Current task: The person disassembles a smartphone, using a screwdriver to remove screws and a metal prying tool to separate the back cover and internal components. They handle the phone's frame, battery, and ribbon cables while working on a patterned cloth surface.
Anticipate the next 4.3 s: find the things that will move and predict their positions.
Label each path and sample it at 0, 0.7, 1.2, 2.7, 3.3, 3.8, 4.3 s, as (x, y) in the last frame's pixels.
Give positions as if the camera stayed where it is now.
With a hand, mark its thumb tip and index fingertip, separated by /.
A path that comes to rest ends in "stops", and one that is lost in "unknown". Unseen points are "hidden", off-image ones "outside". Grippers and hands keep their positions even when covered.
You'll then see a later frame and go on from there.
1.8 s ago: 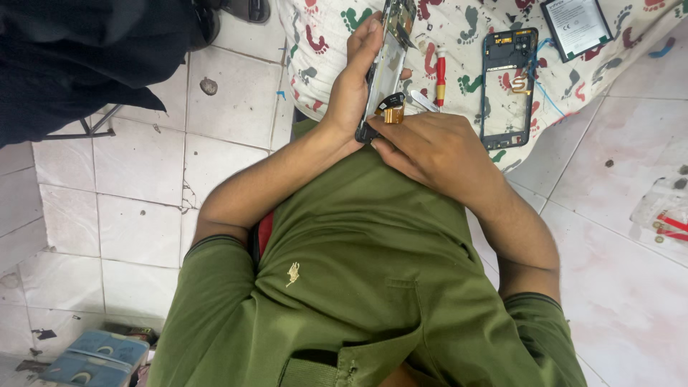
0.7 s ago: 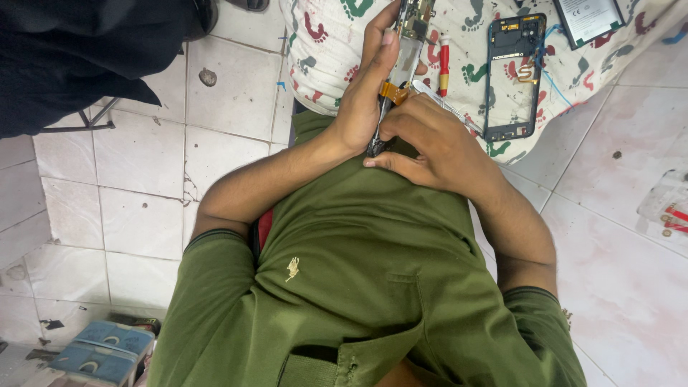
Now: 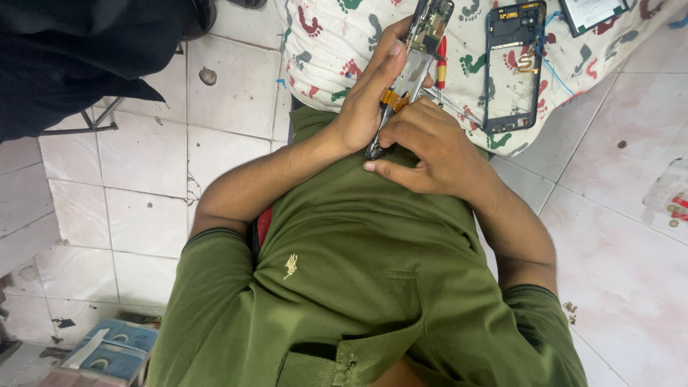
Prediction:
opened smartphone with cracked screen: (410, 73) (414, 74) (413, 76) (393, 73) stops
red and yellow screwdriver: (442, 61) (442, 61) (442, 61) (444, 137) (430, 146) (421, 150) (426, 153)
small black speaker cover: (375, 148) (377, 146) (379, 144) (375, 134) stops
left hand: (393, 50)/(421, 20) (397, 57)/(420, 25) (396, 48)/(426, 22) (359, 21)/(426, 36) (363, 28)/(427, 39) (367, 33)/(421, 38) (369, 28)/(423, 35)
right hand: (372, 169)/(385, 143) (378, 163)/(391, 145) (372, 160)/(390, 136) (427, 148)/(476, 112) (415, 141)/(438, 141) (411, 167)/(402, 144) (416, 157)/(467, 150)

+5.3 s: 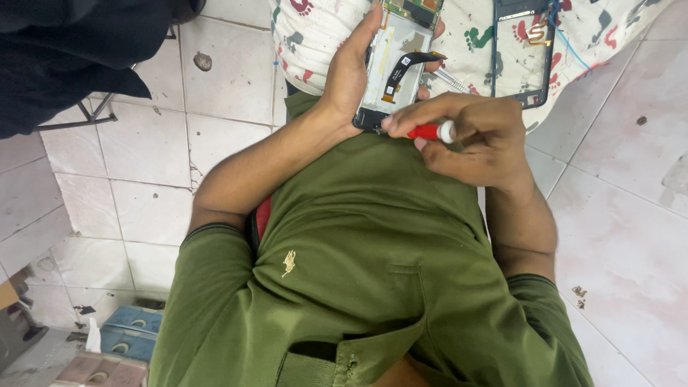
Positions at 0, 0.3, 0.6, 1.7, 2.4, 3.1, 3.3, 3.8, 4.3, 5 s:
opened smartphone with cracked screen: (397, 60) (395, 59) (394, 57) (375, 42) (392, 45) (396, 48) (396, 49) (398, 50) (397, 50) (392, 50)
red and yellow screwdriver: (416, 131) (413, 118) (416, 117) (393, 90) (387, 90) (387, 92) (392, 92) (390, 94) stops
left hand: (371, 8)/(427, 14) (368, 6)/(422, 10) (368, 5)/(425, 7) outside/(399, 1) (357, 13)/(412, 9) (360, 7)/(415, 15) (361, 10)/(413, 7) (362, 11)/(413, 13) (359, 8)/(420, 17) (359, 5)/(418, 14)
right hand: (417, 140)/(467, 131) (409, 135)/(467, 132) (408, 133)/(466, 129) (366, 144)/(372, 100) (366, 144)/(376, 113) (368, 135)/(380, 110) (369, 132)/(384, 107) (371, 134)/(382, 110) (372, 135)/(383, 110) (373, 133)/(376, 106)

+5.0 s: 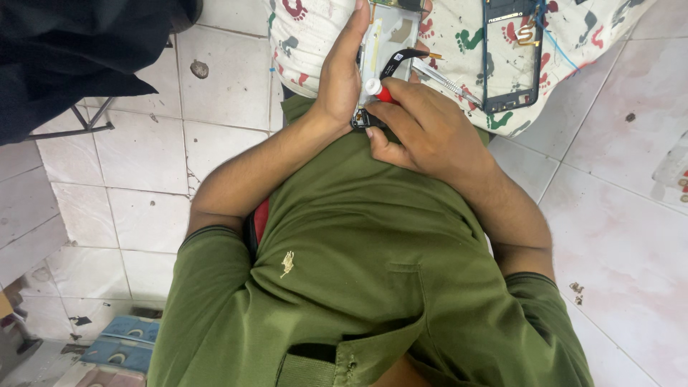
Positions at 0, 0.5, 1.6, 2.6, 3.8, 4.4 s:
opened smartphone with cracked screen: (388, 49) (381, 48) (382, 53) (364, 47) (364, 45) (370, 50)
red and yellow screwdriver: (385, 96) (401, 96) (417, 83) (465, 44) (388, 88) (394, 95)
small black speaker cover: (369, 118) (366, 113) (418, 118) (433, 49) stops
left hand: (354, 5)/(412, 14) outside/(410, 7) (353, 9)/(411, 32) outside/(392, 6) (334, 7)/(390, 17) (340, 9)/(383, 9)
right hand: (370, 132)/(373, 105) (371, 146)/(381, 102) (390, 127)/(395, 96) (430, 75)/(439, 55) (384, 115)/(387, 95) (390, 115)/(388, 104)

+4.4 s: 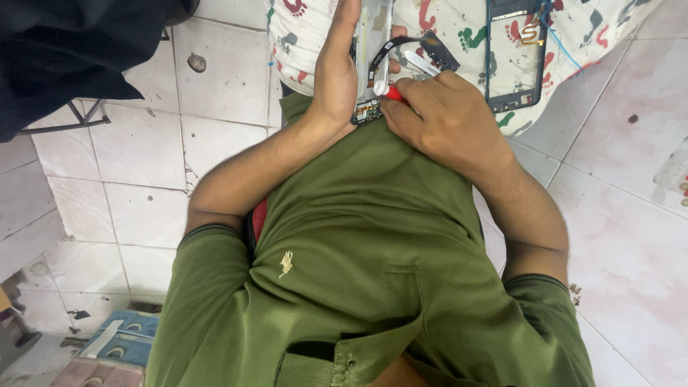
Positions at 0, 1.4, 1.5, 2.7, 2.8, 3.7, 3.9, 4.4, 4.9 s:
opened smartphone with cracked screen: (372, 47) (428, 44) (443, 56) (452, 74) (452, 75) (459, 99) (451, 103) (438, 83) (444, 75)
red and yellow screwdriver: (396, 94) (466, 25) (468, 32) hidden hidden hidden hidden (461, 60) (471, 54)
left hand: (343, 4)/(386, 6) (435, 119)/(415, 11) (452, 138)/(434, 37) (443, 90)/(484, 30) (439, 94)/(486, 25) (445, 118)/(467, 90) (440, 123)/(475, 92) (410, 99)/(469, 67) (414, 69)/(460, 49)
right hand: (392, 113)/(390, 102) (403, 138)/(437, 39) (420, 150)/(433, 55) (441, 177)/(437, 55) (444, 177)/(440, 53) (431, 184)/(434, 74) (423, 179)/(430, 80) (408, 154)/(442, 51) (405, 140)/(452, 51)

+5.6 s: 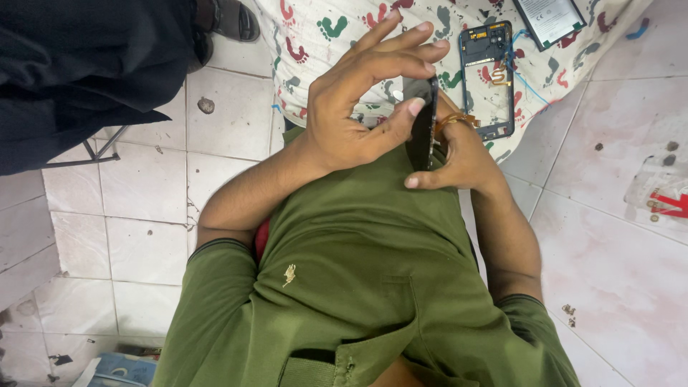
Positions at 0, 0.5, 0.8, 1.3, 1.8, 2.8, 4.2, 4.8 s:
opened smartphone with cracked screen: (421, 118) (428, 132) (426, 132) (408, 128) (361, 111) (397, 151) (421, 149) (431, 153)
left hand: (414, 99)/(423, 71) (438, 122)/(434, 88) (438, 121)/(433, 87) (412, 91)/(428, 82) (376, 48)/(385, 33) (385, 125)/(431, 59) (416, 165)/(434, 91) (438, 172)/(430, 100)
right hand: (410, 181)/(408, 106) (430, 198)/(408, 136) (429, 199)/(406, 136) (425, 195)/(396, 149) (428, 118)/(426, 107) (425, 130)/(423, 91) (430, 165)/(436, 132) (447, 158)/(440, 137)

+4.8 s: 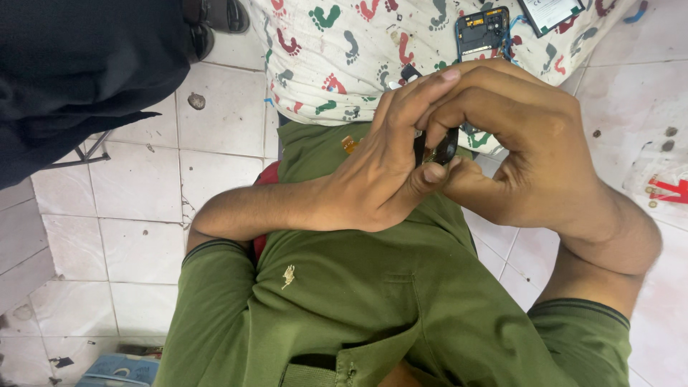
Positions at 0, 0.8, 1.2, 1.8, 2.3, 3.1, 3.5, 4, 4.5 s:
opened smartphone with cracked screen: (432, 148) (405, 111) (414, 123) (412, 128) (367, 97) (364, 96) (374, 102) (374, 183) (375, 171)
red and yellow screwdriver: hidden (436, 113) (435, 109) (435, 104) (434, 101) (463, 69) stops
silver metal prying tool: (408, 93) (408, 93) (408, 93) (408, 93) (408, 93) (425, 107) (563, 125) (551, 211) (549, 172)
left hand: (440, 168)/(430, 92) (370, 107)/(407, 34) (387, 111)/(423, 44) (386, 93)/(434, 50) (317, 35)/(373, 7) (319, 33)/(370, 6) (336, 49)/(394, 25) (386, 127)/(435, 140) (378, 123)/(434, 108)
right hand: (449, 153)/(441, 132) (502, 79)/(492, 98) (451, 107)/(472, 91) (497, 42)/(507, 46) (428, 109)/(434, 93) (432, 111)/(437, 108) (544, 138)/(514, 144) (488, 197)/(488, 153) (493, 160)/(504, 137)

